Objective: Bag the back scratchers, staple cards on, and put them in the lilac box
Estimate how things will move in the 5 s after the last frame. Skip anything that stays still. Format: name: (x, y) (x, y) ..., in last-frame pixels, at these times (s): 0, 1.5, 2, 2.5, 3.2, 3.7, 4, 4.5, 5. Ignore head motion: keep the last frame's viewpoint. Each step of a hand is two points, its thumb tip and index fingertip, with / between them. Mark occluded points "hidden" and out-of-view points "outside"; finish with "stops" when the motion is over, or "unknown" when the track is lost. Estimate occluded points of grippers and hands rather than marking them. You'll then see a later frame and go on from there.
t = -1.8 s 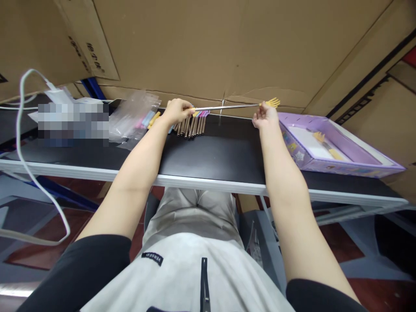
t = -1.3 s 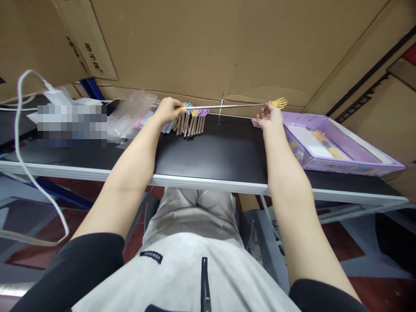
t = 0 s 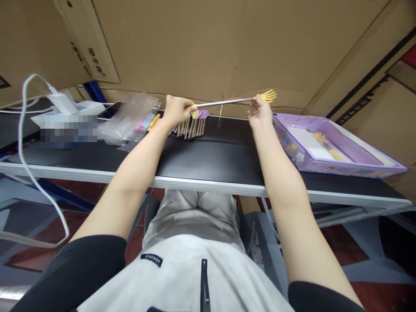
yellow telescopic back scratcher: (225, 102) (232, 104) (221, 112) (214, 117) (232, 131) (235, 130) (235, 130) (236, 120) (236, 120)
left hand: (194, 108)/(194, 111) (182, 106)/(182, 108) (209, 115)/(208, 120) (211, 121)/(207, 126) (213, 125)/(210, 130) (212, 126)/(210, 131) (212, 127)/(210, 131) (212, 127)/(210, 131) (168, 104)/(161, 103)
right hand: (269, 87)/(255, 98) (281, 101)/(281, 103) (232, 103)/(229, 107) (210, 117)/(210, 120) (230, 127)/(233, 126) (233, 128)/(236, 127) (235, 128)/(237, 127) (222, 131)/(222, 127) (221, 132)/(219, 130)

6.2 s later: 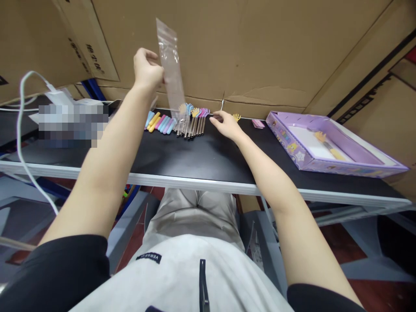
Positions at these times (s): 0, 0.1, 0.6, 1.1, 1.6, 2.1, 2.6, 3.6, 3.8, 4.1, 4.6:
yellow telescopic back scratcher: (237, 119) (237, 119) (237, 119) (237, 119) (237, 119) (237, 119) (237, 119) (241, 130) (240, 130) (242, 118) (234, 116)
long clear plastic bag: hidden (174, 67) (183, 95) (187, 95) (192, 113) (190, 112) (185, 113) (179, 116) (179, 116) (171, 115) (168, 115)
right hand: (209, 118)/(209, 116) (204, 113)/(204, 112) (201, 116)/(205, 118) (204, 113)/(206, 117) (202, 118)/(207, 121) (208, 119)/(214, 121) (206, 125)/(216, 125) (242, 136)/(244, 132) (243, 136)/(245, 130) (244, 120)/(247, 121) (236, 114)/(244, 117)

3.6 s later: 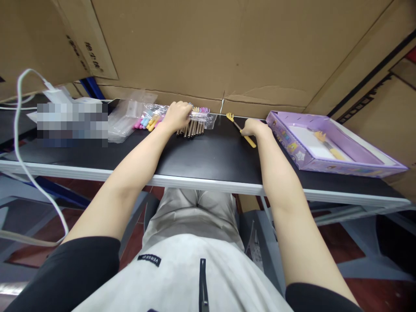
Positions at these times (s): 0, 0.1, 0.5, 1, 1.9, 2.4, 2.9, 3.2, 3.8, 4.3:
yellow telescopic back scratcher: (241, 130) (240, 129) (243, 117) (235, 116) hidden hidden hidden (212, 119) (204, 120) (198, 119)
long clear plastic bag: (179, 115) (179, 115) (171, 114) (168, 114) (168, 115) (176, 118) stops
left hand: (186, 116)/(191, 115) (186, 116)/(190, 115) (183, 117)/(187, 116) (180, 117)/(184, 114) (186, 121)/(186, 116) (190, 122)/(190, 118) (192, 123)/(192, 119) (191, 123)/(193, 120) (192, 122)/(193, 121) (188, 121)/(189, 120)
right hand: (242, 136)/(244, 132) (243, 136)/(245, 129) (245, 120)/(248, 121) (236, 114)/(244, 116) unknown

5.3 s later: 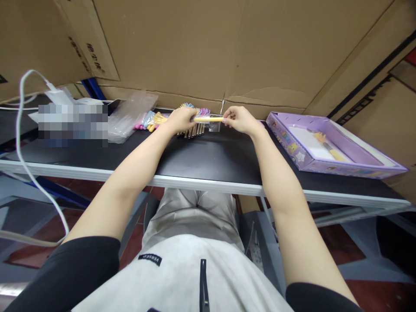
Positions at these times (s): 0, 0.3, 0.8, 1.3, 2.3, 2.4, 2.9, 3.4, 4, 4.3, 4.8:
yellow telescopic back scratcher: (191, 120) (187, 120) (186, 121) (194, 117) (214, 131) (213, 131) (214, 130) (213, 134) stops
long clear plastic bag: (180, 122) (181, 122) (184, 121) (192, 116) (214, 133) stops
left hand: (191, 122)/(193, 121) (193, 122)/(195, 122) (195, 123)/(196, 123) (199, 121)/(207, 118) (214, 136)/(218, 134) (214, 136)/(218, 133) (211, 138)/(219, 134) (205, 136)/(219, 136) (206, 133)/(217, 134) stops
right hand: (218, 123)/(221, 121) (216, 123)/(219, 122) (216, 127)/(219, 126) (208, 137)/(215, 135) (212, 150)/(222, 149) (212, 151)/(222, 150) (214, 149)/(222, 149) (219, 138)/(222, 139) (258, 124)/(261, 123) (255, 124)/(258, 125) (260, 123)/(260, 125)

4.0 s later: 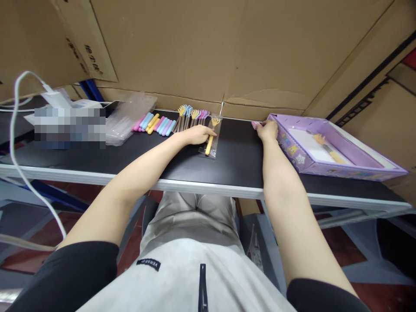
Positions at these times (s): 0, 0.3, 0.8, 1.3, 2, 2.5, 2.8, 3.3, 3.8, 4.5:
yellow telescopic back scratcher: (212, 136) (212, 136) (212, 136) (211, 137) (213, 139) (212, 140) (211, 140) (209, 140) (201, 140) (191, 144)
long clear plastic bag: (212, 136) (212, 136) (212, 136) (212, 137) (214, 140) (214, 140) (213, 141) (210, 141) (203, 141) (193, 144)
small pink header card: (256, 125) (256, 125) (256, 125) (263, 108) (242, 117) (237, 120) (234, 122) (238, 123) (236, 119) (234, 120)
left hand: (206, 135)/(216, 136) (207, 135)/(216, 136) (207, 135)/(217, 137) (208, 136)/(217, 137) (211, 140)/(217, 142) (211, 140)/(217, 142) (211, 141)/(216, 142) (209, 140)/(216, 140) (207, 135)/(211, 138) (235, 133)/(227, 123)
right hand: (258, 125)/(260, 125) (255, 126)/(257, 127) (260, 124)/(260, 126) (268, 112)/(263, 112) (248, 119)/(245, 110) unknown

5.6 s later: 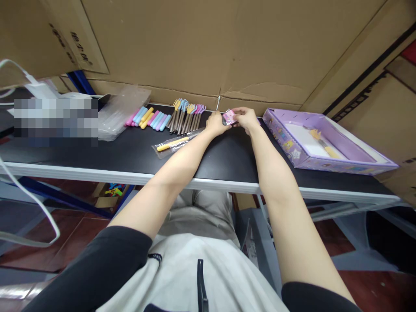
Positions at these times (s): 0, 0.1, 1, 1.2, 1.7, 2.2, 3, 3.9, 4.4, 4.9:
yellow telescopic back scratcher: (185, 140) (185, 139) (186, 139) (186, 139) (186, 138) (185, 138) (186, 139) (188, 138) (203, 134) (204, 114)
long clear plastic bag: (188, 140) (188, 139) (188, 139) (188, 139) (188, 138) (188, 138) (188, 139) (190, 137) (204, 134) (205, 114)
small pink header card: (229, 117) (229, 118) (232, 119) (232, 120) (230, 120) (229, 119) (225, 118) (225, 118) (230, 113) (199, 76)
left hand: (228, 128)/(221, 116) (228, 128)/(221, 116) (228, 130)/(224, 118) (229, 131)/(225, 118) (230, 131)/(226, 118) (230, 130)/(226, 117) (228, 127)/(222, 116) (227, 129)/(220, 116) (207, 130)/(207, 131) (203, 107)/(201, 105)
right hand: (233, 120)/(230, 113) (233, 120)/(230, 113) (232, 120)/(234, 118) (233, 120)/(231, 117) (231, 118)/(231, 118) (230, 115)/(231, 117) (224, 114)/(225, 115) (229, 118)/(228, 118) (232, 110)/(232, 112) (217, 102)/(221, 99)

